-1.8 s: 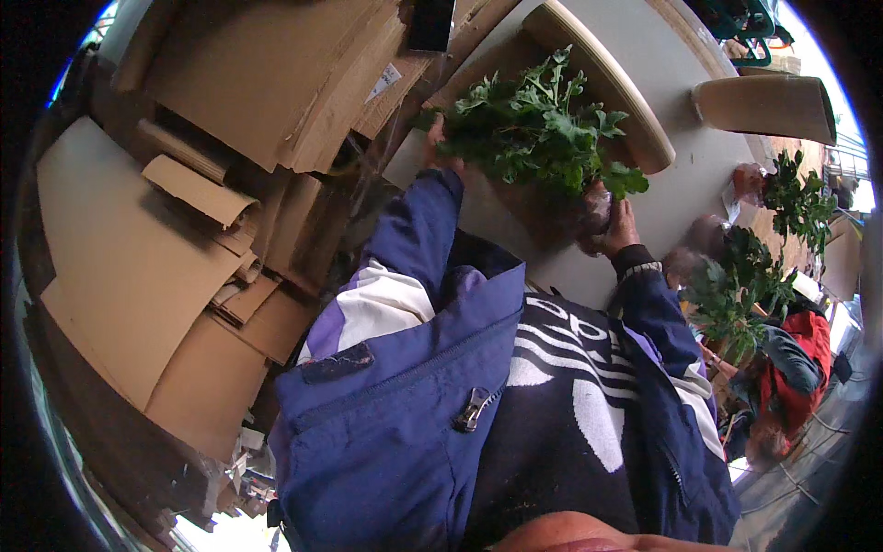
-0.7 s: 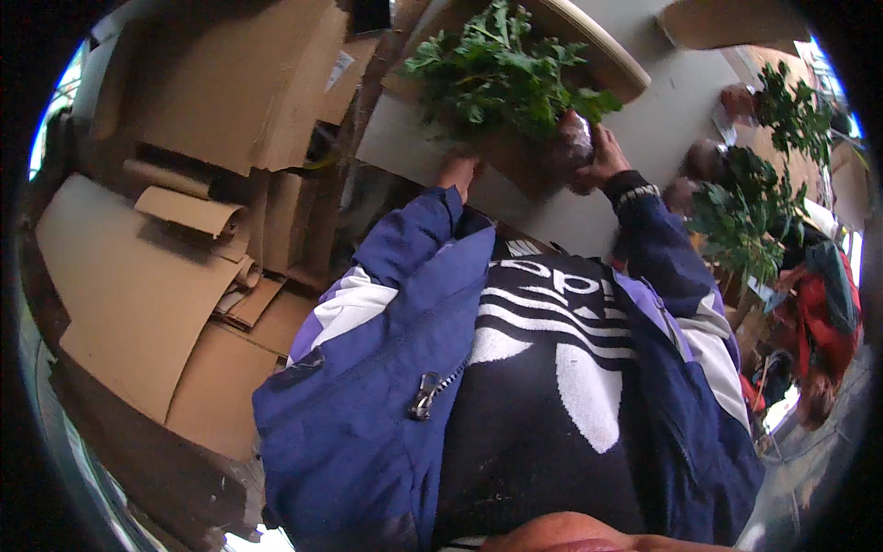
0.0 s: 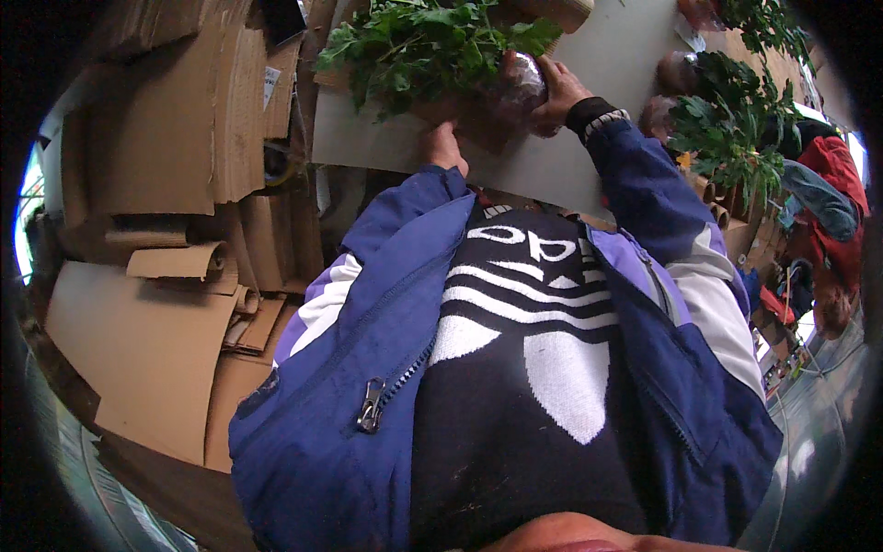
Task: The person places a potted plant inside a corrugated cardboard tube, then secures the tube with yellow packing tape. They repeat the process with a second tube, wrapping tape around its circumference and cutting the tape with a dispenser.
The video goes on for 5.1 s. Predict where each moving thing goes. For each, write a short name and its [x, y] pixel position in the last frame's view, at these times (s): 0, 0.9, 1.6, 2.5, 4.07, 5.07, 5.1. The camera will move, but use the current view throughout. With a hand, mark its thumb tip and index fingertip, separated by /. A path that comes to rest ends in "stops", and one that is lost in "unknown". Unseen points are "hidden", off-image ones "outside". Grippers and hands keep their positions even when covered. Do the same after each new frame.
leafy plant in plastic-wrapped pot: [448, 62] [434, 76] [440, 67] [441, 61] [465, 74] [471, 66] [471, 64]
corrugated cardboard wrapping sheet: [469, 90] [475, 72] [468, 60] [455, 53] [454, 26] stops
left hand: [448, 121]/[453, 120] [491, 131]/[500, 126] [415, 122]/[414, 125] [364, 208]/[360, 196] [467, 57]/[481, 39] [495, 8]/[502, 6] [490, 5]/[498, 1]
right hand: [529, 114]/[533, 51] [511, 133]/[517, 72] [521, 119]/[514, 63] [526, 110]/[515, 58] [521, 131]/[525, 73] [516, 124]/[520, 66] [516, 124]/[519, 66]

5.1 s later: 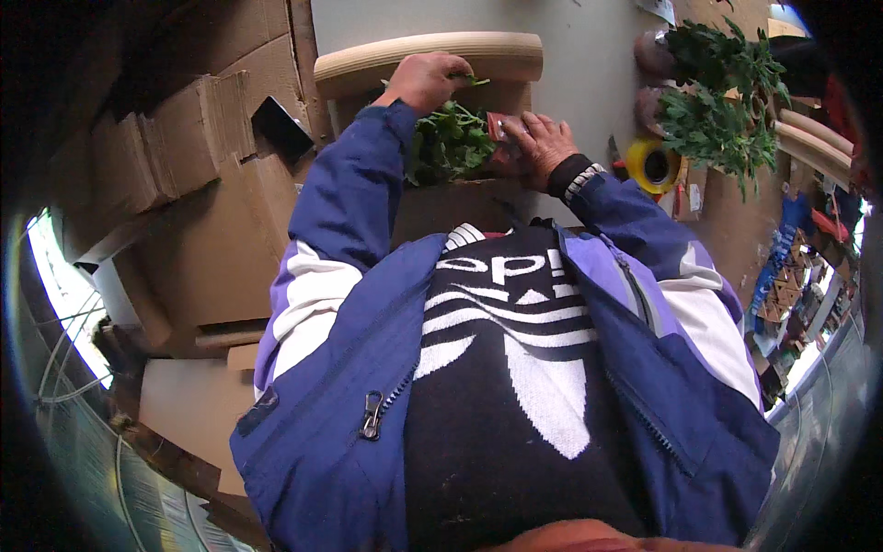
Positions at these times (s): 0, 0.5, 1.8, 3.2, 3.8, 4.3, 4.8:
leafy plant in plastic-wrapped pot: [466, 141] [427, 128] [399, 92] [384, 91] [429, 104] [431, 81] [366, 61]
corrugated cardboard wrapping sheet: [441, 108] [433, 99] [436, 89] [443, 91] [450, 102] [434, 93] [413, 77]
left hand: [461, 83]/[466, 74] [451, 175]/[455, 143] [501, 125]/[503, 86] [476, 97]/[463, 89] [438, 93]/[426, 91] [420, 76]/[410, 77] [498, 111]/[501, 64]
right hand: [523, 176]/[508, 123] [519, 170]/[502, 119] [518, 82]/[524, 58] [523, 132]/[513, 92] [529, 131]/[517, 84] [534, 133]/[512, 67] [526, 120]/[507, 59]

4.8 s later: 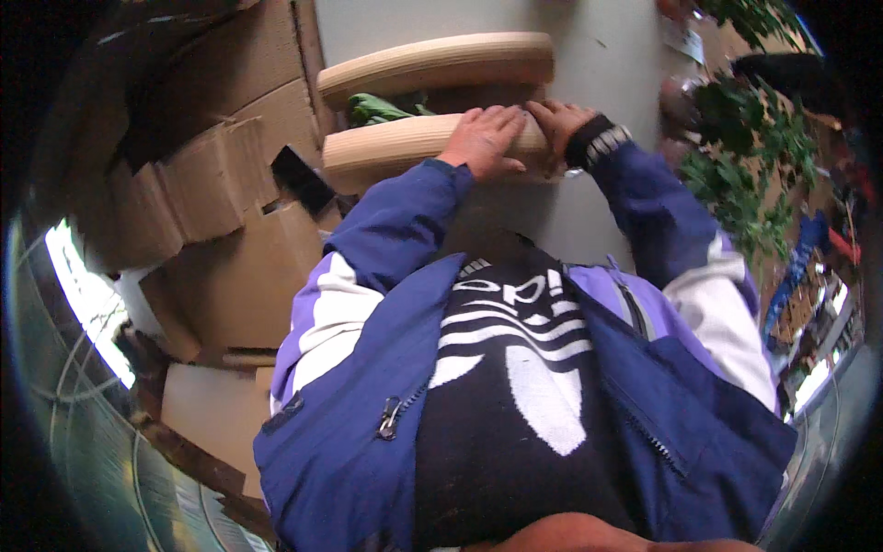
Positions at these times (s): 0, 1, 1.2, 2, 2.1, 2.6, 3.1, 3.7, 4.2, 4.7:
leafy plant in plastic-wrapped pot: [386, 110] hidden hidden hidden [574, 120] [568, 107] [571, 122] [568, 128] [569, 121] [568, 105]
corrugated cardboard wrapping sheet: [435, 127] [449, 120] [449, 111] [442, 126] [442, 124] [441, 106] [469, 136] [472, 144] [450, 137] [447, 115]
left hand: [519, 166]/[524, 116] [433, 110]/[413, 120] [436, 104]/[435, 99] [522, 171]/[506, 121] [520, 169]/[504, 120] [515, 151]/[499, 112] [517, 121]/[507, 125] [521, 122]/[512, 131] [511, 176]/[508, 113] [507, 153]/[499, 112]
right hand: [546, 174]/[530, 106] [544, 156]/[523, 103] [544, 158]/[522, 94] [538, 169]/[522, 109] [537, 161]/[523, 118] [531, 140]/[516, 112] [549, 158]/[525, 133] [546, 166]/[522, 143] [543, 162]/[523, 138] [537, 141]/[515, 101]

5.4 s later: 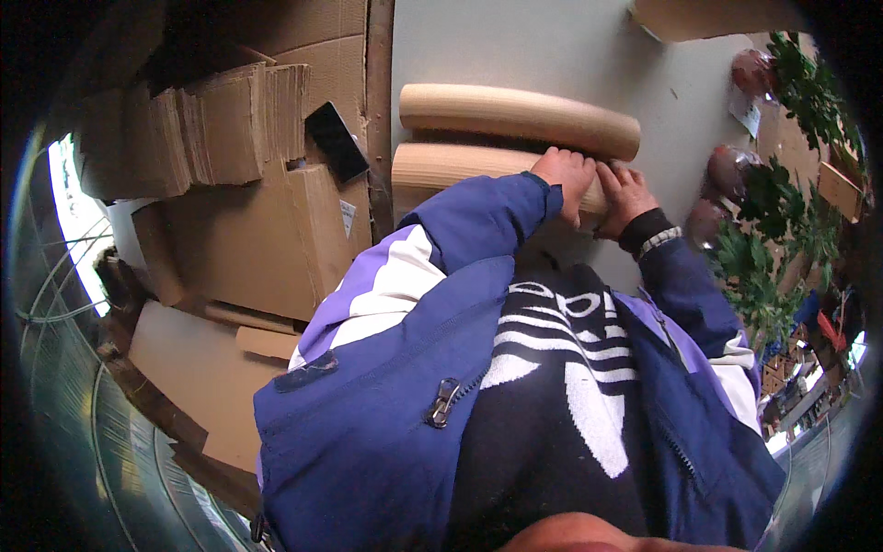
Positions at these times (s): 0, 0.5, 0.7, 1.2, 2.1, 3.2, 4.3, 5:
corrugated cardboard wrapping sheet: [497, 159] [515, 148] [513, 137] [517, 135] [528, 103] [520, 139] [504, 133] [571, 124]
left hand: [572, 219]/[581, 168] [570, 216]/[578, 168] [570, 205]/[572, 159] [565, 208]/[587, 146] [583, 169]/[597, 119] [573, 202]/[574, 158] [605, 182]/[605, 156] [658, 157]/[655, 142]
right hand: [604, 219]/[601, 161] [597, 220]/[601, 172] [596, 220]/[600, 158] [593, 206]/[603, 162] [602, 192]/[609, 122] [597, 213]/[603, 167] [620, 227]/[624, 152] [676, 215]/[664, 149]

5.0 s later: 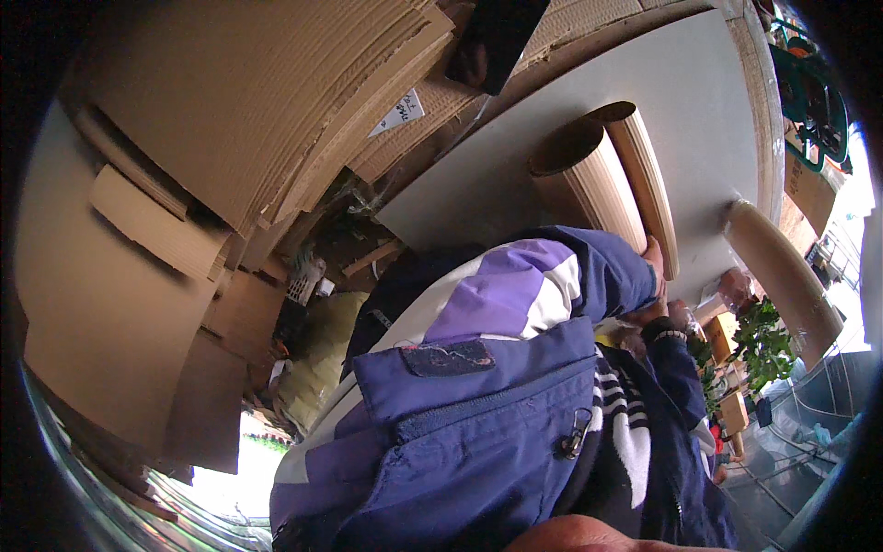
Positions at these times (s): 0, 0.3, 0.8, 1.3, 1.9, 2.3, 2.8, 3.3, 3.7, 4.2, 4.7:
corrugated cardboard wrapping sheet: [600, 190] [602, 183] [596, 200] [567, 212] [576, 194] [590, 198] [576, 191] [525, 243] [543, 249] [540, 251] [524, 245]
red and black utility knife: [588, 328] [588, 328] [588, 328] [588, 328] [588, 328] [588, 328] [588, 328] [588, 328] [588, 328] [581, 304] [598, 286]
left hand: [645, 277]/[647, 263] [649, 269]/[648, 258] [609, 283]/[629, 246] [588, 295]/[596, 257] [640, 272]/[644, 257] [648, 283]/[645, 272] [626, 272]/[624, 266] [540, 313]/[588, 273] [515, 279]/[580, 268] [512, 276]/[568, 266] [536, 282]/[571, 276]
right hand: [619, 315]/[646, 270] [628, 312]/[635, 267] [600, 297]/[648, 271] [581, 310]/[624, 269] [610, 317]/[641, 278] [620, 329]/[625, 290] [608, 314]/[621, 280] [567, 320]/[593, 268] [556, 302]/[589, 273] [557, 317]/[578, 317] [589, 317]/[605, 302]

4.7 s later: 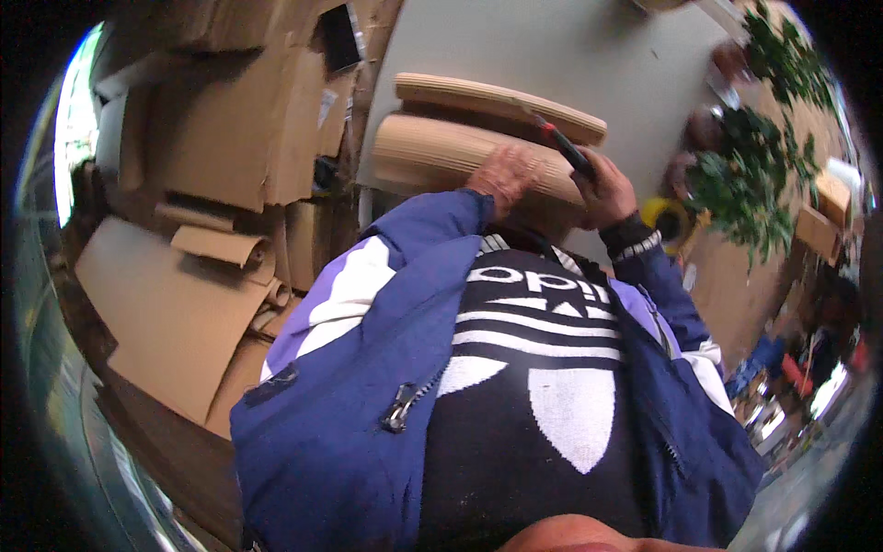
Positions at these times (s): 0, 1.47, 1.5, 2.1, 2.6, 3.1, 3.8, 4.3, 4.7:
leafy plant in plastic-wrapped pot: hidden [593, 198] [593, 198] [590, 196] hidden hidden [658, 16] [687, 2] [687, 10]
corrugated cardboard wrapping sheet: [476, 157] [484, 163] [485, 163] [483, 165] [460, 159] [472, 135] [630, 33] [666, 5] [672, 12]
red and black utility knife: [563, 144] [655, 188] [657, 186] [646, 167] [638, 153] [638, 153] [638, 153] hidden hidden
narrow curled cardboard strip: hidden [503, 100] [503, 100] [410, 44] outside stops
left hand: [519, 189]/[543, 160] [511, 186]/[536, 163] [511, 186]/[536, 163] [506, 183]/[534, 159] [521, 191]/[536, 162] [526, 218]/[533, 204] [569, 95]/[596, 67] [602, 23]/[625, 7] [603, 25]/[625, 7]
right hand: [576, 177]/[578, 151] [654, 200]/[648, 178] [658, 198]/[658, 177] [568, 91]/[572, 71] [546, 200]/[539, 139] [540, 188]/[533, 135] [582, 109]/[617, 61] [657, 26]/[642, 23] [660, 32]/[640, 26]

